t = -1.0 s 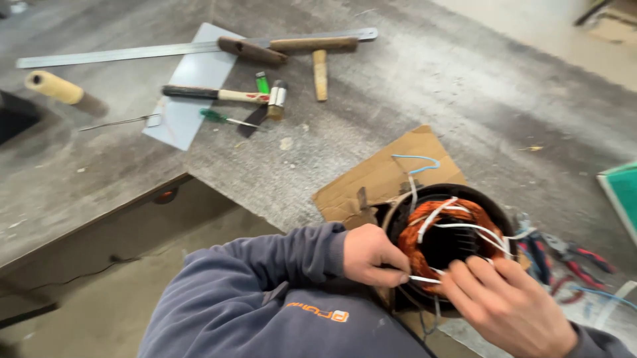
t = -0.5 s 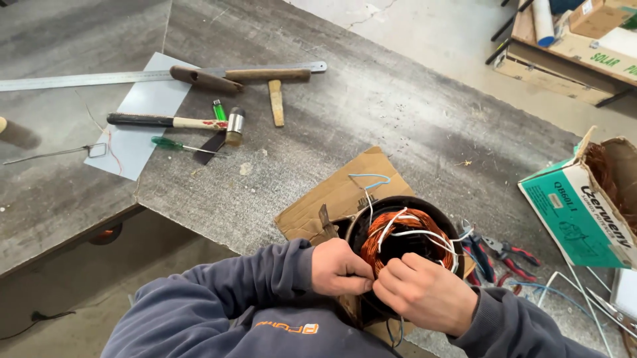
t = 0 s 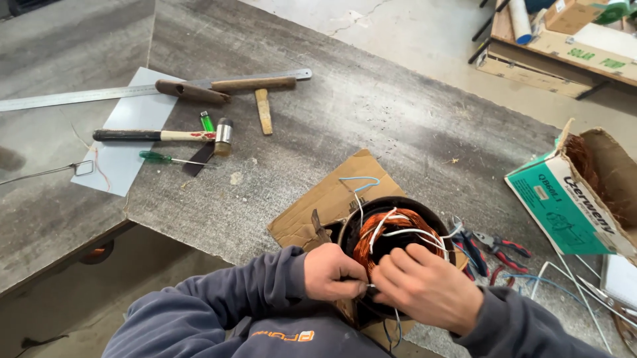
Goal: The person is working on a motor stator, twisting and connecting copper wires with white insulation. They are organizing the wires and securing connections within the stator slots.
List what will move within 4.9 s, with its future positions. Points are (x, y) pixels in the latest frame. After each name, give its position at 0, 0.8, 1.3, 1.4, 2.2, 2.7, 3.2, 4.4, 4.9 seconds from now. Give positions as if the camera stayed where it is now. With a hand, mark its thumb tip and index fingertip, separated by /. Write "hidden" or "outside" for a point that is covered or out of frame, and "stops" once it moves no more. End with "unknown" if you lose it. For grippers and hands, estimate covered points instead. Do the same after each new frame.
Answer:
white-sleeved stator lead wire: (370, 286) (371, 288) (379, 284) (384, 283) (393, 274) (399, 271) (390, 267) (400, 253) (397, 249)
left hand: (359, 290)/(361, 289) (358, 291)/(362, 290) (360, 288)/(364, 287) (363, 287)/(366, 287) (370, 275)/(373, 278) (380, 271)/(377, 269) (386, 274)/(375, 268) (385, 251)/(389, 247) (388, 248)/(390, 244)
right hand: (381, 294)/(386, 276) (395, 300)/(393, 289) (402, 295)/(398, 284) (409, 290)/(406, 280) (410, 282)/(417, 276) (417, 278)/(420, 273) (409, 272)/(413, 268) (404, 257)/(409, 252) (399, 255)/(402, 253)

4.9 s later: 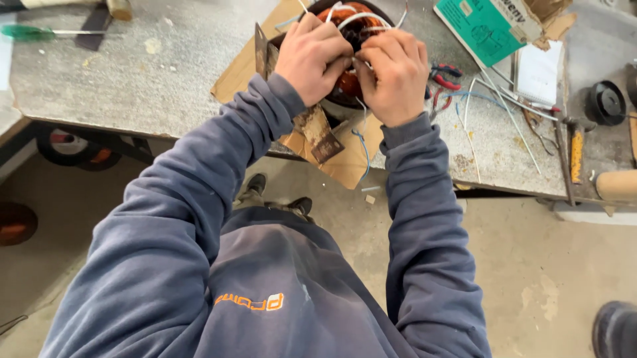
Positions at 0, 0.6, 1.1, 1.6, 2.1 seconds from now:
white-sleeved stator lead wire: (355, 57) (371, 42) (375, 36) hidden hidden
left hand: (345, 62)/(346, 55) (361, 40)/(365, 33) (362, 39)/(362, 26) (359, 61)/(366, 52) (363, 57)/(366, 54)
right hand: (359, 63)/(361, 57) (382, 45)/(386, 38) (385, 43)/(391, 25) (364, 70)/(376, 56) (383, 64)/(397, 58)

